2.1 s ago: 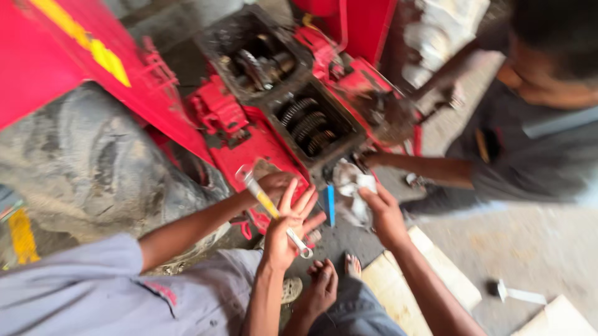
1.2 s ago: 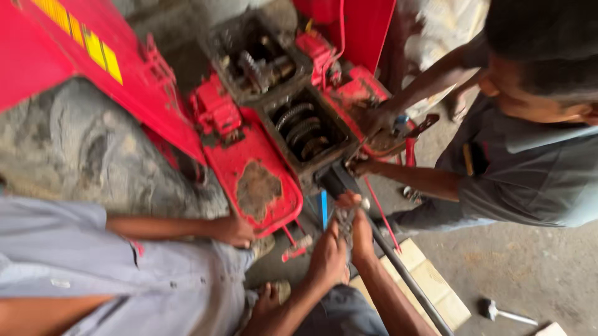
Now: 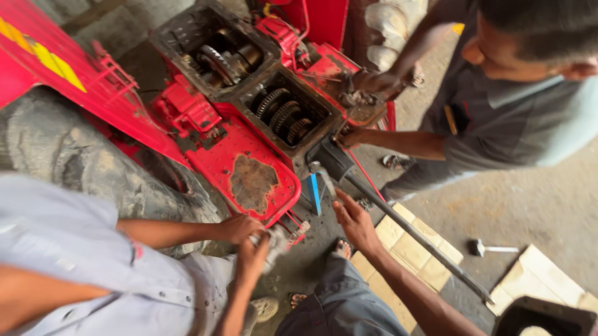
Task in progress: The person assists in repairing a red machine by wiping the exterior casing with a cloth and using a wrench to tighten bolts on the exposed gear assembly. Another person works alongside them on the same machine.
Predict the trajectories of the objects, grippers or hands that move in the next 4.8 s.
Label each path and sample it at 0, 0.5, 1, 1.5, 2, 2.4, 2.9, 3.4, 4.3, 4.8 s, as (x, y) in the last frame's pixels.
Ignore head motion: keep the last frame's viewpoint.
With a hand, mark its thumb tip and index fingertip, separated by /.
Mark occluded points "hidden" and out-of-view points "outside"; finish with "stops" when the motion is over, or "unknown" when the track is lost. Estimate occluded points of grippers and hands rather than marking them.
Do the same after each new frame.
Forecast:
silver ring wrench: (333, 192) (314, 169) (313, 181) (301, 169) (307, 195) (320, 180) (317, 175) (322, 177) (315, 182) (316, 173)
dirty white cloth: (271, 247) (227, 201) (243, 187) (250, 191) (253, 193) (252, 196) (259, 199) (268, 206) (281, 201) (287, 199)
left hand: (269, 234)/(270, 240) (219, 196)/(227, 190) (248, 184)/(246, 180) (258, 169)/(261, 155) (264, 168)/(271, 157) (272, 168)/(279, 157) (281, 180)/(287, 177) (282, 195)/(287, 191) (309, 177)/(310, 175) (299, 188)/(300, 185)
right hand: (338, 205)/(336, 191) (322, 183)/(316, 177) (312, 184)/(310, 179) (298, 178)/(302, 172) (316, 198)/(309, 187) (317, 180)/(320, 176) (316, 173)/(314, 176) (318, 174)/(319, 179) (321, 167)/(323, 168) (327, 165)/(328, 165)

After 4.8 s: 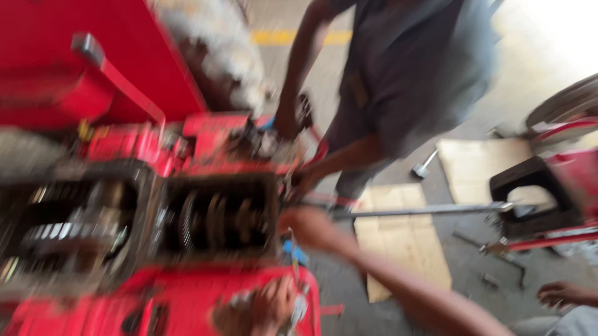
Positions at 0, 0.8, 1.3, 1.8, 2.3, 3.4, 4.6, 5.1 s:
silver ring wrench: (293, 252) (281, 268) (282, 271) (289, 273) (291, 271) (308, 246) (300, 276) (306, 272)
dirty white cloth: (290, 308) (277, 320) (278, 321) (271, 329) (273, 323) (284, 295) (277, 312) (277, 316)
left hand: (289, 283)/(288, 279) (279, 286)/(273, 288) (286, 289)/(276, 283) (278, 289)/(273, 289) (266, 283)/(265, 284) (272, 266)/(271, 260) (270, 283)/(269, 284) (271, 283)/(269, 285)
right hand: (296, 235)/(297, 233) (276, 305)/(271, 306) (277, 298)/(267, 294) (283, 315)/(279, 317) (293, 286)/(286, 285) (286, 234)/(290, 236) (285, 247)/(293, 237) (292, 245)/(292, 243)

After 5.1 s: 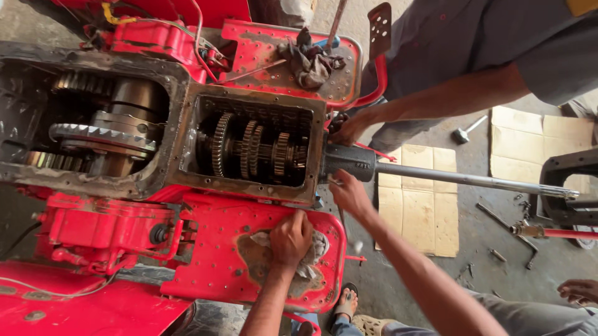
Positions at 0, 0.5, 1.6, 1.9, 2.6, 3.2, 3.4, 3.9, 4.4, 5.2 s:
silver ring wrench: (342, 213) (349, 184) (349, 183) (351, 158) (351, 193) (352, 177) (335, 227) (348, 180) (330, 238) (302, 237)
dirty white cloth: (308, 250) (307, 249) (308, 252) (306, 252) (307, 252) (308, 253) (307, 257) (308, 253) (306, 258) (303, 267)
left hand: (305, 217)/(304, 219) (304, 218)/(302, 219) (304, 220)/(302, 221) (303, 221)/(301, 223) (304, 221)/(301, 224) (304, 222)/(301, 225) (302, 220)/(300, 224) (303, 221)/(301, 223) (310, 222)/(304, 228) (305, 243)/(301, 243)
right hand: (331, 183)/(331, 181) (322, 174)/(326, 178) (329, 175)/(329, 180) (327, 166)/(330, 171) (333, 176)/(332, 181) (328, 175)/(327, 179) (327, 191)/(332, 182) (332, 188)/(323, 184) (334, 205)/(340, 199) (324, 170)/(323, 177)

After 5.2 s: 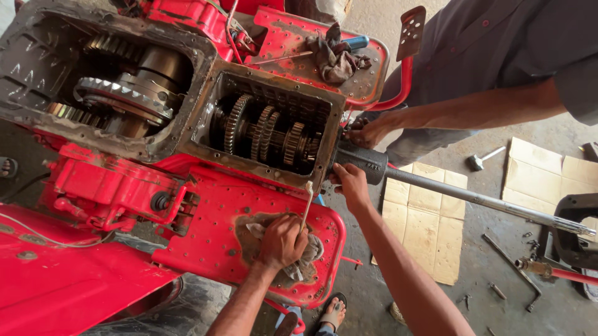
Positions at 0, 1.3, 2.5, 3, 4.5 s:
right hand: (334, 163)/(332, 171) (340, 166)/(336, 170) (338, 165)/(331, 179) (339, 170)/(336, 170) (347, 210)/(341, 205)

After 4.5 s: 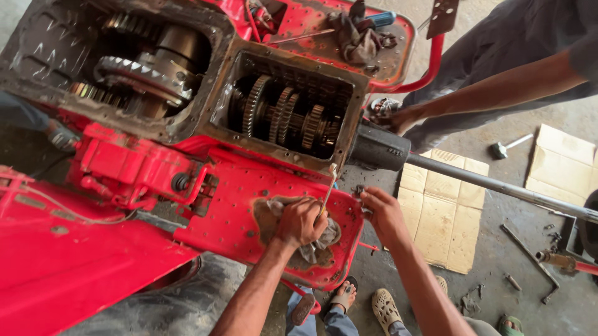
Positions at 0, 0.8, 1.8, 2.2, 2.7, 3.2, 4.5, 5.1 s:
silver ring wrench: (322, 210) (243, 241) (366, 201) (351, 188) (348, 188) (349, 185) (348, 182) hidden
dirty white cloth: (316, 235) (271, 263) (326, 237) stops
small dark bolt: (359, 191) (270, 195) stops
left hand: (324, 212)/(319, 212) (252, 242)/(255, 248) (342, 209)/(331, 216) (335, 211)/(326, 217) (332, 210)/(324, 215) (332, 211)/(324, 216) (334, 209)/(327, 215) (337, 205)/(328, 212)
right hand: (366, 194)/(359, 190) (275, 199)/(277, 187) (368, 199)/(357, 198) (351, 185)/(343, 179) (339, 196)/(342, 181) (341, 199)/(321, 200) (335, 204)/(318, 212) (330, 212)/(321, 217)

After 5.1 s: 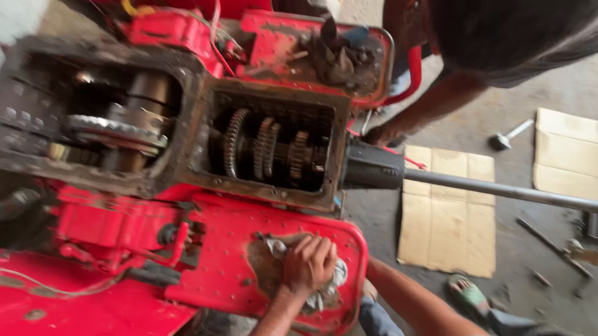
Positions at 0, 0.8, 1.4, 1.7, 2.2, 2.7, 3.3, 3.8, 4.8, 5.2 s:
silver ring wrench: hidden hidden (341, 211) (343, 209) (342, 209) (341, 209) (341, 212) (344, 211) (342, 208) (343, 193)
left hand: (333, 239)/(325, 248) (325, 248)/(319, 256) (325, 247)/(319, 252) (325, 247)/(319, 253) (325, 247)/(318, 253) (324, 246)/(318, 250) (325, 245)/(319, 251) (325, 246)/(319, 251) (336, 243)/(326, 243) (355, 244)/(351, 237)
right hand: (330, 241)/(322, 247) (341, 193)/(342, 193) (329, 226)/(324, 217) (336, 227)/(331, 227) (330, 217)/(332, 213) (335, 199)/(340, 205) (333, 201)/(342, 211) (338, 204)/(346, 220) (338, 207)/(346, 222) (343, 196)/(345, 198)

